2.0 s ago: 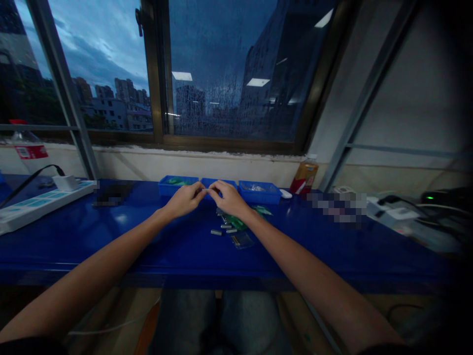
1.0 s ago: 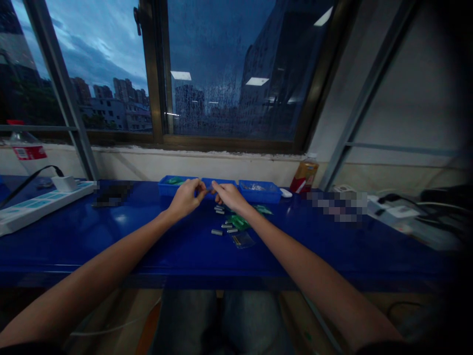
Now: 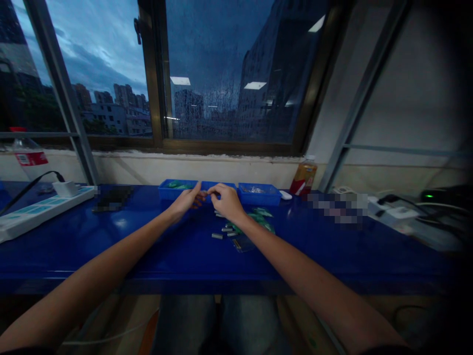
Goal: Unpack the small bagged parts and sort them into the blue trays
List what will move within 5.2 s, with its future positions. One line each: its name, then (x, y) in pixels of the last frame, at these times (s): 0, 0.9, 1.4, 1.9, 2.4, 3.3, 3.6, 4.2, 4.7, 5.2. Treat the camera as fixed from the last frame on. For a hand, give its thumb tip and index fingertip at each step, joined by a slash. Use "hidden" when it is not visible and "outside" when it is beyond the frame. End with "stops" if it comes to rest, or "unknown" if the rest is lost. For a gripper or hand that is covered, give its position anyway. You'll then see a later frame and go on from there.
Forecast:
small clear plastic bag: (207, 193) (206, 194) (208, 189) (207, 191) (218, 184) hidden hidden hidden hidden hidden
small silver part: (220, 211) (220, 211) (220, 211) (220, 211) (220, 211) (217, 211) (213, 208) (208, 197) (208, 194) (208, 192)
left hand: (202, 185)/(207, 198) (198, 182)/(205, 198) (203, 193)/(207, 190) (199, 182)/(204, 195) (207, 193)/(207, 191) (213, 219)/(213, 216) (208, 209)/(209, 210) (207, 197)/(209, 193) (206, 192)/(205, 202) (207, 192)/(207, 195)
right hand: (214, 195)/(206, 195) (210, 195)/(203, 194) (211, 187)/(206, 195) (210, 194)/(203, 192) (224, 180)/(222, 181) (222, 215)/(222, 210) (219, 208)/(214, 203) (210, 196)/(210, 202) (210, 197)/(209, 194) (209, 194)/(209, 193)

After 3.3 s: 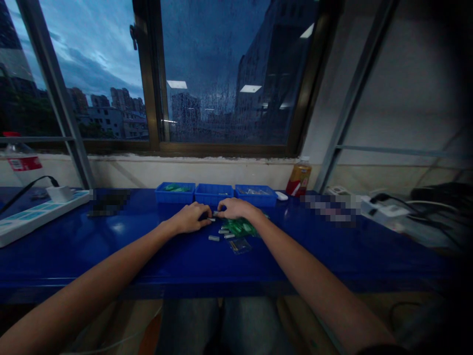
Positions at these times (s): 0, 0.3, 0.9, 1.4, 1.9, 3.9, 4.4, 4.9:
small silver part: (214, 213) (210, 210) (205, 199) (204, 196) (205, 194) hidden hidden hidden
left hand: (210, 221)/(211, 218) (205, 211)/(206, 212) (204, 199)/(206, 195) (203, 194)/(202, 204) (204, 195)/(204, 197) unknown
right hand: (219, 217)/(219, 211) (216, 210)/(211, 205) (207, 198)/(207, 204) (207, 199)/(206, 197) (206, 196)/(206, 195) (219, 216)/(210, 199) unknown

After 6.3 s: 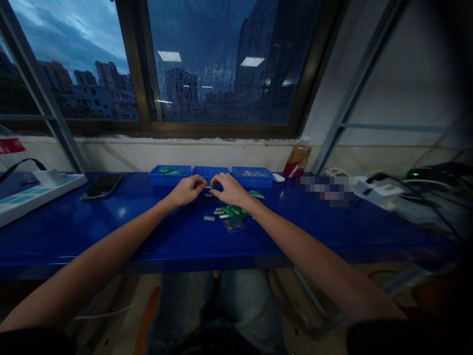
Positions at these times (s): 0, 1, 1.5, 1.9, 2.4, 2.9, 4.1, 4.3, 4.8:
blue tray with green bags: (169, 176) (169, 176) (169, 176) (163, 178) (158, 179) stops
blue tray, nearly empty: (210, 174) (210, 174) (210, 174) (210, 178) (210, 179) (201, 180) stops
small silver part: (208, 195) (208, 195) (208, 195) (208, 195) (208, 195) (208, 197) (196, 178) (197, 173) (198, 173)
left hand: (205, 185)/(206, 185) (209, 184)/(208, 181) (200, 184)/(200, 173) (198, 182)/(199, 177) (201, 187)/(202, 175) (204, 196)/(208, 199) (194, 176)/(194, 184) (197, 176)/(200, 171) (197, 172)/(196, 181)
right hand: (211, 191)/(211, 186) (212, 178)/(214, 186) (220, 167)/(222, 169) (224, 175)/(229, 172) (223, 180)/(227, 184) (207, 181)/(207, 181) (198, 181)/(198, 179) (201, 174)/(202, 181) (201, 178)/(200, 177)

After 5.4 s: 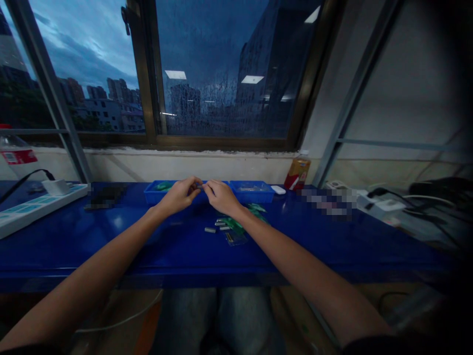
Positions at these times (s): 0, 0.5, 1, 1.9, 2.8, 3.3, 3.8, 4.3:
small silver part: (210, 230) (210, 230) (210, 230) (213, 231) (201, 185) stops
left hand: (200, 191)/(203, 185) (199, 186)/(200, 190) (200, 186)/(201, 186) (210, 237)/(213, 231) (201, 188)/(202, 182) (199, 183)/(198, 191) (201, 186)/(202, 186) (202, 189)/(204, 183)
right hand: (204, 186)/(206, 194) (204, 188)/(203, 187) (203, 187)/(203, 185) (222, 184)/(225, 184) (204, 188)/(205, 191) (204, 189)/(204, 188) (205, 186)/(205, 187) (206, 184)/(208, 192)

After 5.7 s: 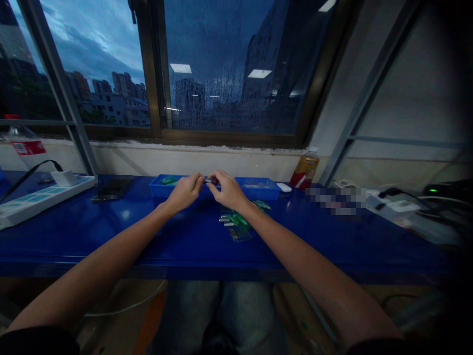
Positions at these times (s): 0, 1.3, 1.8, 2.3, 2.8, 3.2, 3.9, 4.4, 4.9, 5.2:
small silver part: (224, 220) (224, 220) (224, 220) (224, 220) (224, 220) (224, 220) (226, 221) (210, 192) (214, 187) (214, 186)
left hand: (203, 178)/(204, 185) (206, 177)/(203, 187) (207, 182)/(207, 180) (205, 180)/(207, 178) (205, 178)/(204, 186) (206, 180)/(206, 180) (225, 225)/(227, 220) (208, 194)/(209, 197) (212, 186)/(211, 190) (213, 189)/(215, 185)
right hand: (209, 184)/(208, 181) (209, 182)/(208, 178) (212, 178)/(211, 181) (210, 181)/(211, 183) (209, 183)/(208, 181) (211, 180)/(210, 183) (226, 177)/(227, 174) (214, 189)/(213, 189) (217, 188)/(217, 191) (218, 185)/(217, 192)

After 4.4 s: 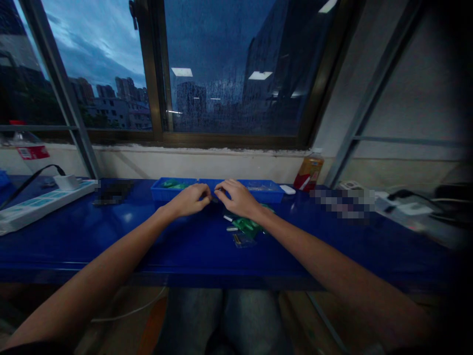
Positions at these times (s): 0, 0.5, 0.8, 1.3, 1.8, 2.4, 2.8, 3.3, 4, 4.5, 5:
small silver part: (212, 196) (217, 191) (216, 190) (216, 187) (215, 187) (216, 188) (217, 187) (215, 187) hidden hidden hidden
small silver part: (228, 218) (228, 218) (228, 218) (228, 218) (228, 218) (228, 218) (228, 218) (228, 218) (226, 219) (216, 190) (217, 192)
left hand: (210, 198)/(211, 201) (214, 190)/(213, 194) (215, 193)/(217, 189) (215, 190)/(215, 184) (212, 187)/(213, 193) (213, 185)/(212, 193) (215, 190)/(217, 185) (213, 184)/(211, 196) (223, 220)/(222, 218) (212, 190)/(214, 188) (214, 191)/(215, 191)
right hand: (216, 193)/(215, 193) (219, 192)/(219, 194) (220, 189)/(220, 196) (220, 190)/(218, 192) (217, 192)/(216, 191) (217, 194)/(216, 189) (221, 187)/(219, 195) (219, 190)/(217, 191) (230, 188)/(231, 187) (223, 195)/(220, 190) (219, 195)/(218, 192)

